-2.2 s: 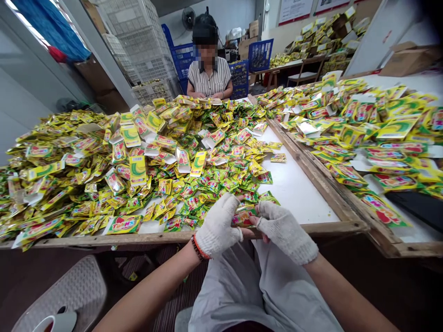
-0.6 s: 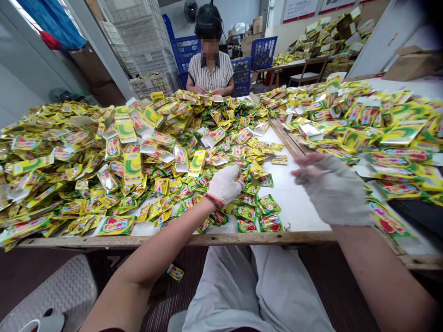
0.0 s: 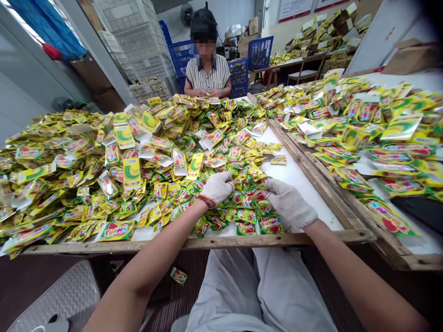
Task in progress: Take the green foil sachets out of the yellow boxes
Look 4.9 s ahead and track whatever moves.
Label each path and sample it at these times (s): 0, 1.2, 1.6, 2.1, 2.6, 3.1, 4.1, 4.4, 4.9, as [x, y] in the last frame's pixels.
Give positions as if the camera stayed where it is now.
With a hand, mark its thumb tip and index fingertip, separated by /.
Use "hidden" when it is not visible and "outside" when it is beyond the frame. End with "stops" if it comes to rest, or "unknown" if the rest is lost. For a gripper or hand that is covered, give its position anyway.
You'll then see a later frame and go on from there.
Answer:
yellow box with fruit print: [195, 166] [195, 166] [195, 161] [220, 193] [227, 219] [238, 224] [238, 223] [235, 226] [256, 194]
bunch of green foil sachets: [262, 195] [246, 206] [259, 199] [255, 198] [258, 207] [255, 213] hidden hidden hidden
left hand: [235, 183]/[233, 185] [246, 214]/[238, 214] [212, 169]/[203, 160] [225, 203]/[211, 179] [230, 229]/[226, 207] [231, 235]/[237, 212] [231, 233]/[237, 207] [244, 233]/[229, 196] [230, 209]/[225, 193]
right hand: [263, 193]/[261, 193] [254, 204]/[259, 201] [249, 197]/[251, 189] [255, 195]/[247, 189] [253, 205]/[252, 196] [248, 211]/[249, 203] [252, 229]/[242, 221] [248, 228]/[248, 236] [273, 195]/[272, 199]

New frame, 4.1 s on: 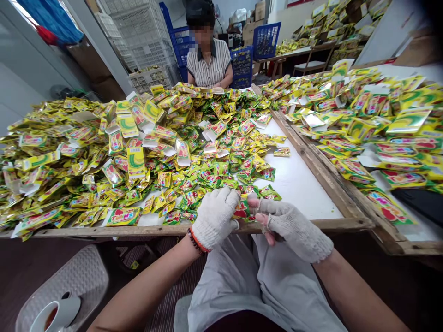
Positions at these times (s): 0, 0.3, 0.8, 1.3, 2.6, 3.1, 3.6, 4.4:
yellow box with fruit print: [242, 208] [239, 210] [259, 180] hidden hidden hidden hidden hidden
bunch of yellow foil sachets: hidden hidden hidden [257, 162] [237, 189] [245, 183] [249, 182] [255, 203]
yellow box with fruit print: hidden hidden hidden hidden hidden hidden [219, 187] [239, 205]
left hand: [234, 219]/[240, 195] [247, 218]/[233, 183] [234, 196]/[228, 181] [194, 168]/[192, 166] [228, 193]/[222, 187] [184, 158]/[189, 154] [221, 198]/[217, 180] [231, 212]/[235, 195]
right hand: [255, 214]/[245, 208] [251, 213]/[251, 221] [276, 183]/[275, 187] [255, 162]/[260, 164] [236, 189]/[237, 176] [242, 183]/[243, 177] [248, 180]/[248, 178] [255, 196]/[256, 205]

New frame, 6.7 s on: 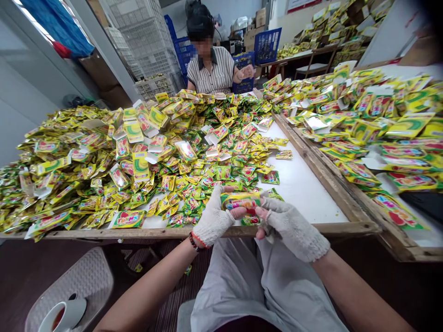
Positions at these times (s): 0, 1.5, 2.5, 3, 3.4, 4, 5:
yellow box with green swirl and fruit print: [141, 164] [141, 164] [141, 164] [141, 164] [139, 162] [221, 201] [233, 219]
bunch of yellow-green foil sachets: hidden [237, 166] [214, 184] [222, 198] [231, 202] [246, 211] [249, 215]
left hand: [247, 210]/[234, 192] [199, 179]/[194, 176] [204, 185]/[203, 188] [207, 191]/[204, 191] [150, 172]/[137, 163] [226, 226]/[222, 191] [226, 227]/[232, 205]
right hand: [254, 208]/[248, 208] [232, 167]/[232, 161] [224, 180]/[222, 180] [226, 196]/[223, 192] unknown

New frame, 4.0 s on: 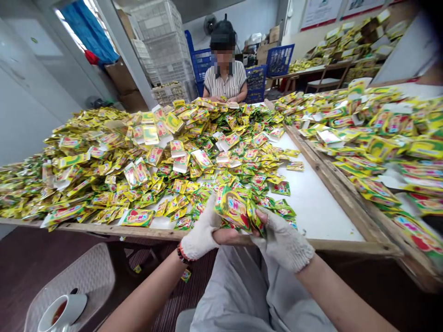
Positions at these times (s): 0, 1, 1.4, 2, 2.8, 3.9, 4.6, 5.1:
yellow box with green swirl and fruit print: [233, 207] [243, 227] [247, 225] [247, 230] hidden hidden hidden hidden
bunch of yellow-green foil sachets: hidden hidden hidden hidden [242, 194] [245, 205] stops
left hand: [239, 232]/[234, 197] [235, 235]/[242, 212] [237, 235]/[246, 210] [246, 225]/[239, 224] [227, 177]/[229, 175] [249, 202]/[242, 198] [246, 205]/[245, 203] [188, 177]/[185, 170]
right hand: [255, 210]/[248, 209] [260, 220]/[260, 224] [260, 226]/[252, 222] [257, 222]/[262, 232] [241, 197]/[245, 194] [252, 202]/[255, 202] [254, 203]/[252, 202] [248, 201]/[248, 197]

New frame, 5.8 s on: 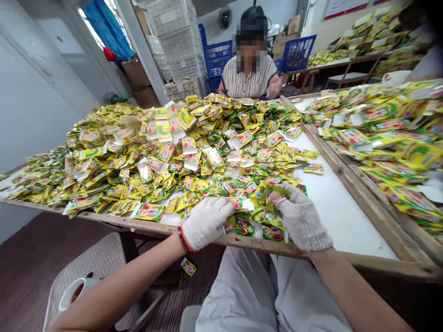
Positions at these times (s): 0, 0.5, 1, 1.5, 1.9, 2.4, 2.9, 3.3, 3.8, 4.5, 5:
bunch of yellow-green foil sachets: [271, 196] [272, 206] [268, 214] [270, 222] hidden hidden hidden hidden hidden hidden hidden
yellow box with fruit print: [237, 205] [239, 211] [251, 219] [252, 222] [260, 233] [254, 217] hidden hidden hidden hidden hidden
bunch of yellow foil sachets: hidden hidden hidden hidden hidden hidden hidden [295, 184] [293, 197] [276, 217] [279, 216]
left hand: [222, 213]/[231, 202] [236, 224]/[232, 203] [248, 230]/[243, 209] [252, 232]/[248, 212] [254, 236]/[257, 214] [258, 217]/[250, 212] [221, 171]/[219, 171] [226, 175]/[225, 176] [285, 199]/[283, 188] [270, 205]/[269, 207] [270, 215]/[269, 213]
right hand: [270, 194]/[270, 188] [270, 203]/[271, 198] [269, 213]/[265, 209] [270, 216]/[272, 222] [268, 238]/[273, 256] [268, 220]/[274, 231] [350, 155]/[335, 152] [298, 182]/[300, 174] [298, 197]/[297, 193] [284, 213]/[280, 204] [287, 210]/[286, 212]

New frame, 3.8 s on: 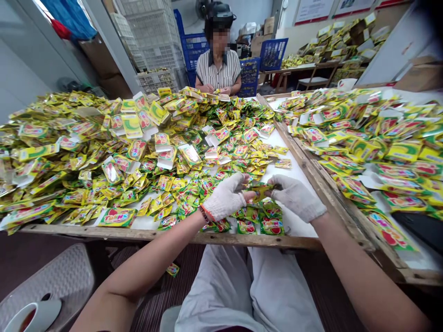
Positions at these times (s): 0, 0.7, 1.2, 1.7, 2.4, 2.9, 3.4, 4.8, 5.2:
bunch of yellow foil sachets: [262, 192] [247, 212] [249, 211] [250, 208] [259, 203] [258, 203] [264, 197] [260, 208] [260, 205]
yellow box with white flap: [166, 158] [166, 158] [166, 158] [166, 158] [165, 156] [181, 169] [237, 219] hidden hidden
left hand: [254, 195]/[253, 185] [240, 201]/[240, 203] [240, 212]/[241, 209] unknown
right hand: [267, 191]/[266, 188] [255, 208]/[251, 200] [257, 205]/[256, 206] [261, 206]/[262, 210] [253, 200]/[252, 198] [254, 200]/[253, 197] [261, 197]/[258, 194] [258, 207]/[253, 197] [257, 203]/[256, 200]

